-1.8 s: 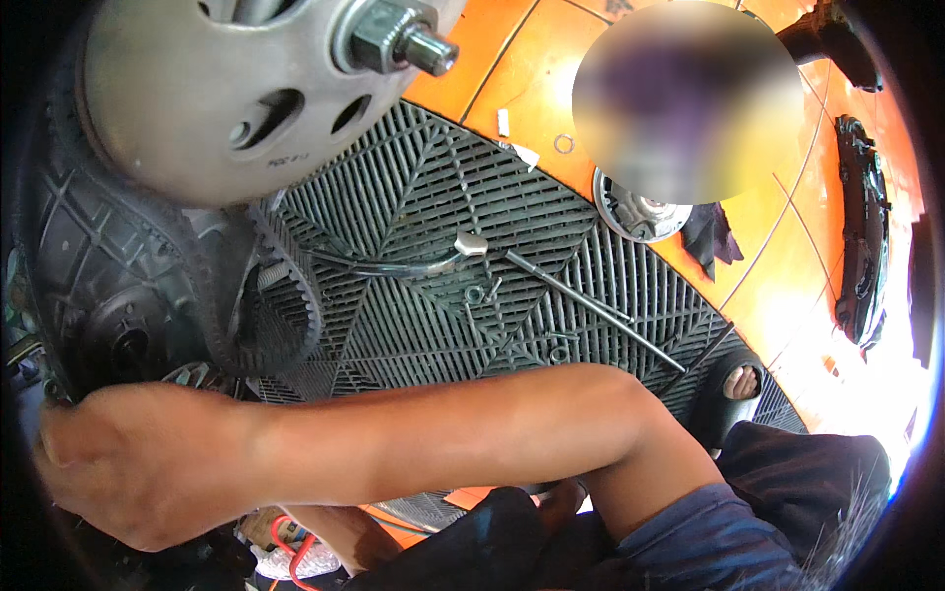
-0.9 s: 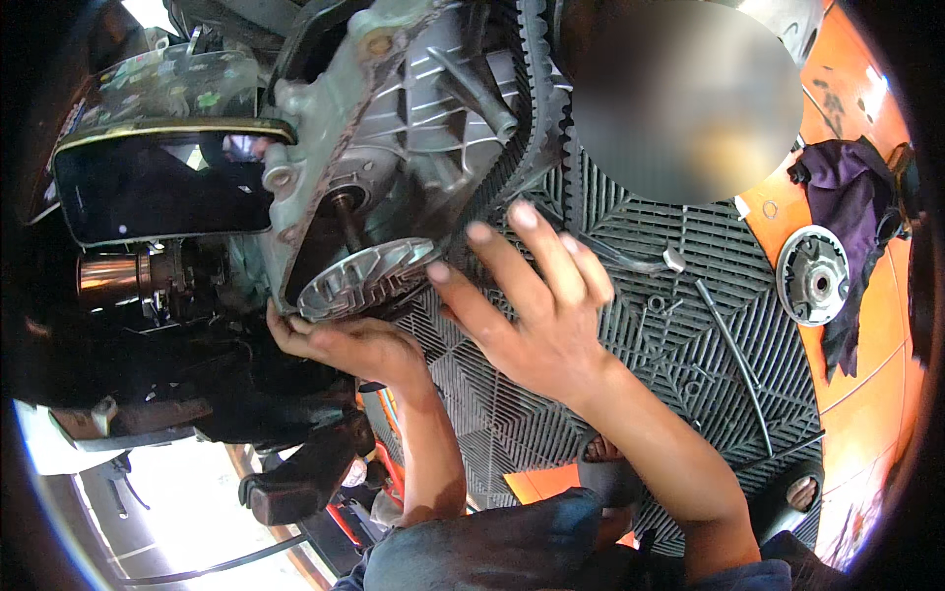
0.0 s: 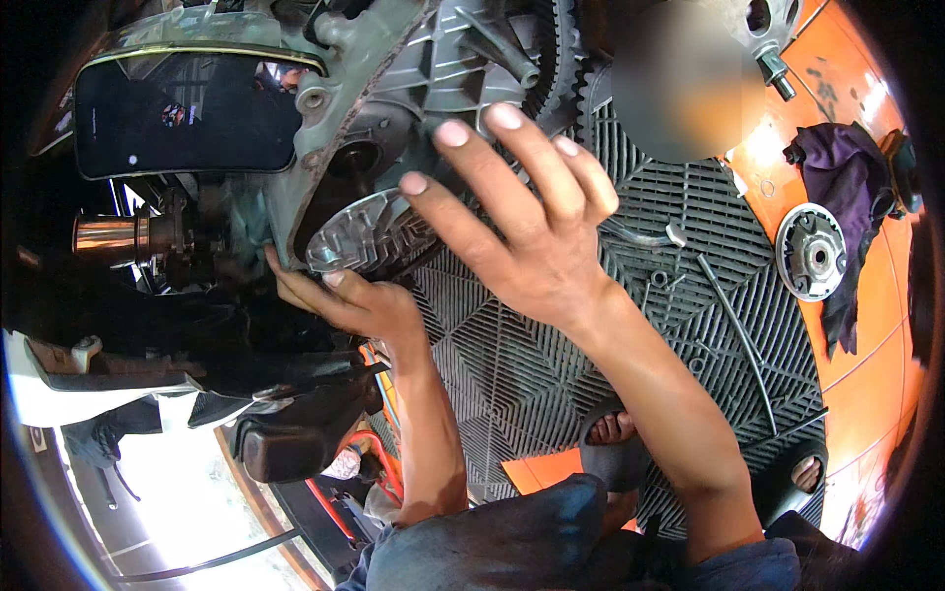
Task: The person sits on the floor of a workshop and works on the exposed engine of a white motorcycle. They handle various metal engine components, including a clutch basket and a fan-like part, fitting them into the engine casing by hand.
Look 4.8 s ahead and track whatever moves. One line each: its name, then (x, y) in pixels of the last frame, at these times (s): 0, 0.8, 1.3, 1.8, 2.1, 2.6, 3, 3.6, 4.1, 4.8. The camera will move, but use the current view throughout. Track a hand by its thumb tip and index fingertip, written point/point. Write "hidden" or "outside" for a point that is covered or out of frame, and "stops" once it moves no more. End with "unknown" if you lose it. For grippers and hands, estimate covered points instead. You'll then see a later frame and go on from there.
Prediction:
finned silver fan pulley plate: (371, 233) (387, 224) (382, 227) (378, 224) (378, 221) (372, 224) (364, 229) (377, 214) (380, 220) (385, 214)
left hand: (326, 271)/(269, 246) (309, 261)/(273, 234) (309, 264)/(273, 235) (314, 266)/(274, 232) (321, 267)/(273, 235) (329, 267)/(267, 243) (363, 283)/(289, 245) (396, 230)/(290, 240) (388, 235)/(294, 235) (386, 238)/(298, 234)
right hand: (443, 214)/(406, 191) (462, 267)/(463, 200) (461, 217)/(437, 164) (461, 217)/(412, 176) (449, 218)/(422, 165) (450, 230)/(391, 191) (439, 245)/(369, 210) (400, 207)/(412, 184) (412, 204)/(431, 176) (419, 204)/(447, 179)

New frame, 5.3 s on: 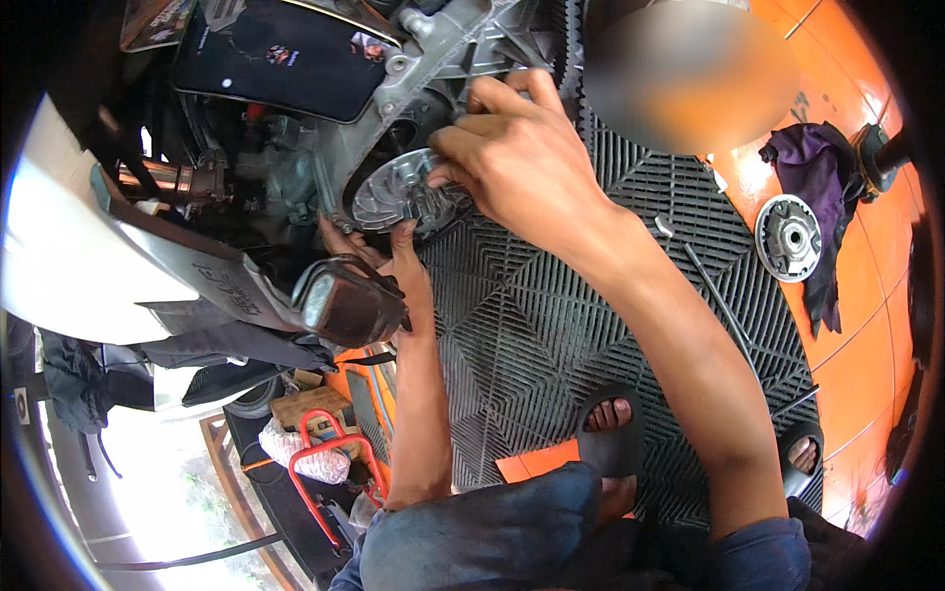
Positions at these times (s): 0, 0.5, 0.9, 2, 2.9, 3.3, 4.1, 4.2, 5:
finned silver fan pulley plate: (406, 191) (407, 190) (408, 192) (418, 194) (420, 198) (420, 198) (418, 189) (425, 187) (446, 174)
left hand: (404, 217)/(319, 217) (398, 217)/(320, 219) (406, 218)/(322, 217) (423, 217)/(340, 208) (422, 225)/(337, 230) (422, 228)/(333, 233) (422, 220)/(344, 208) (435, 219)/(361, 196) (438, 225)/(399, 194)
right hand: (446, 173)/(456, 160) (446, 176)/(466, 162) (444, 180)/(460, 161) (447, 178)/(462, 154) (450, 181)/(472, 163) (450, 181)/(479, 164) (441, 189)/(429, 155) (442, 192)/(427, 161) (477, 184)/(459, 134)

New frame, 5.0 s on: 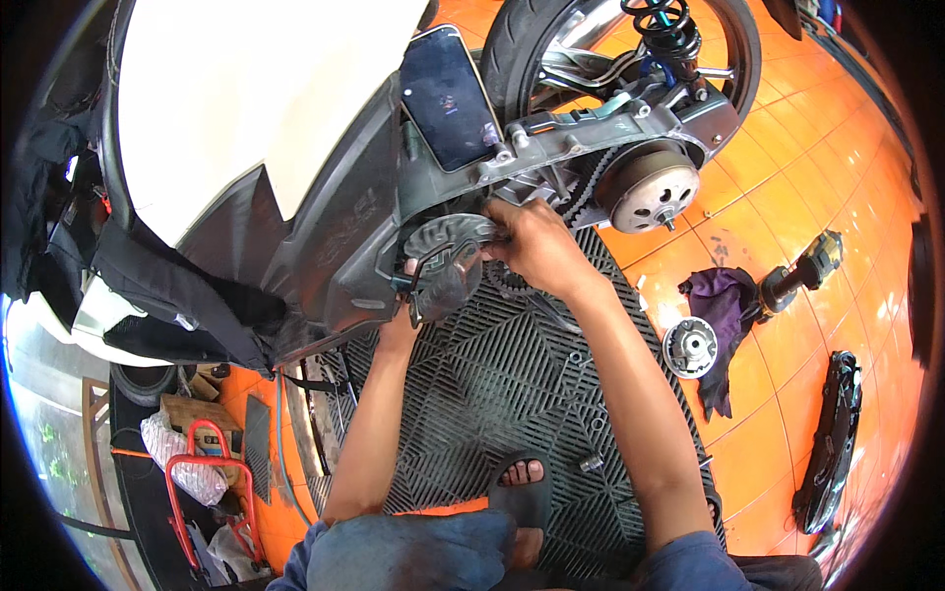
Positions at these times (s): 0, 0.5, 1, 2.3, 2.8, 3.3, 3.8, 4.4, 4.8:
left hand: (423, 278)/(396, 243) (414, 282)/(398, 253) (417, 278)/(412, 254) (540, 353)/(525, 319) (536, 353)/(525, 322) (536, 358)/(526, 325) (535, 360)/(521, 333) stops

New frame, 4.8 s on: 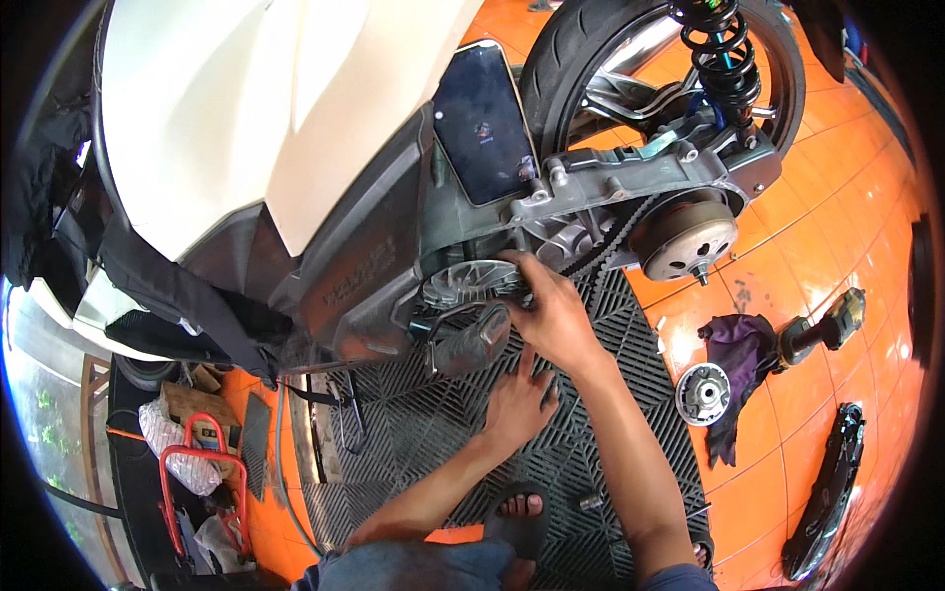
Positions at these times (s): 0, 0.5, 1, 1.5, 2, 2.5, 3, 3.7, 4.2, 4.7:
finned silver fan pulley plate: (472, 284) (476, 285) (477, 285) (481, 324) (559, 437) (549, 449) stops
left hand: (549, 396)/(547, 367) (549, 394)/(548, 373) (547, 393)/(541, 376) (542, 396)/(536, 375) (506, 396)/(509, 375) (500, 411)/(503, 395) (509, 411)/(510, 397) (510, 422)/(511, 409) (516, 430)/(517, 416) (524, 430)/(526, 414)
right hand: (496, 305)/(510, 253) (501, 299)/(514, 246) (490, 300)/(502, 261) (503, 344)/(502, 302) (559, 459)/(551, 439) (665, 391)/(700, 368) (711, 390)/(726, 370) (702, 424)/(708, 393) (697, 423)/(707, 397) (707, 428)/(720, 392)

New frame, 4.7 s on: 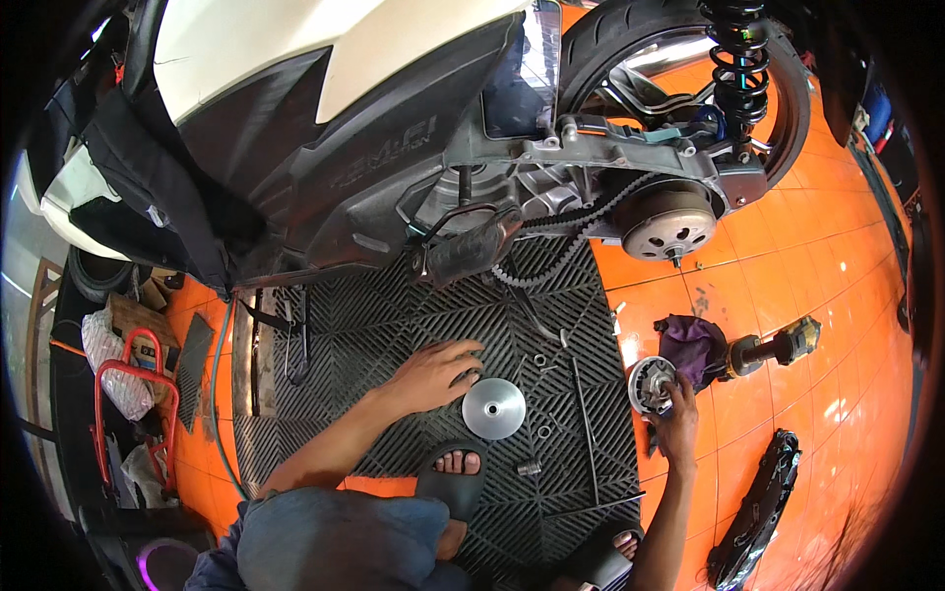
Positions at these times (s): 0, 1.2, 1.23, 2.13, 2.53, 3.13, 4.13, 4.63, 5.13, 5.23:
round metal variator housing with ramp plate: (654, 386) (512, 398) (513, 397) (501, 376) (495, 370) (500, 375) (476, 350) stops
left hand: (473, 382)/(476, 368) (486, 382)/(521, 383) (487, 381)/(523, 382) (443, 339)/(516, 358) (454, 356)/(501, 352) (446, 348)/(504, 359) (425, 318)/(491, 318) (443, 335)/(495, 325) (426, 339)/(477, 319) (425, 341)/(477, 318)
right hand: (647, 418)/(664, 386) (528, 445)/(529, 398) (529, 444)/(534, 394) (502, 441)/(523, 366) (499, 438)/(506, 378) (518, 435)/(527, 382) (527, 377)/(524, 344) (543, 386)/(559, 353) (458, 403)/(523, 339) (464, 404)/(532, 336)

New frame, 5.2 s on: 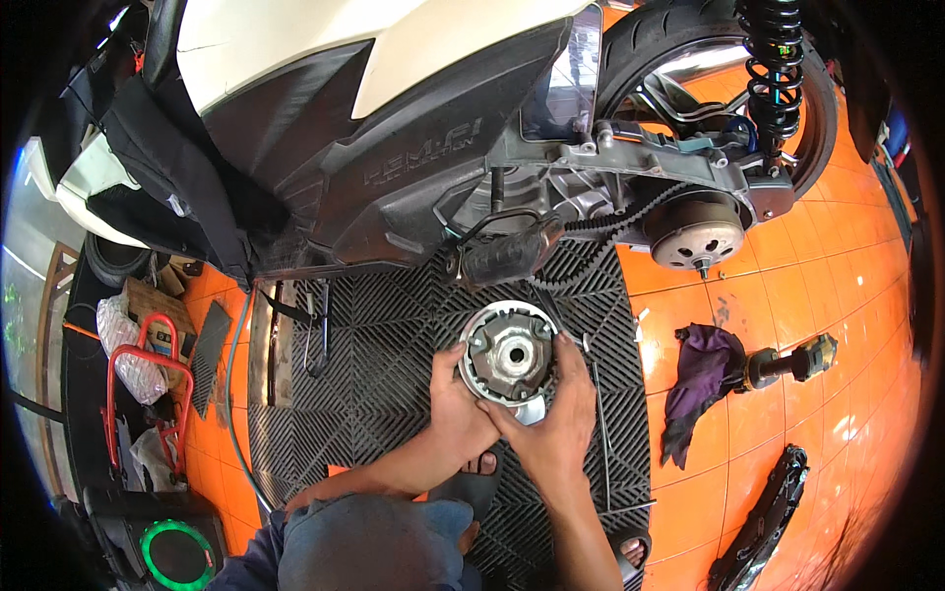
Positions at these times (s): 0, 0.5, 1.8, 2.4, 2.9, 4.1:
round metal variator housing with ramp plate: (509, 353) (523, 377) (500, 332) (493, 295) (535, 330) (691, 311)
left hand: (452, 341)/(505, 321) (477, 365)/(520, 349) (465, 318)/(504, 302) (473, 300)/(494, 289) (500, 335)/(531, 315) (590, 321)/(629, 314)
right hand: (487, 406)/(560, 341) (529, 434)/(564, 348) (546, 352)/(524, 313) (524, 317)/(511, 287) (566, 348)/(557, 331) (693, 350)/(719, 307)

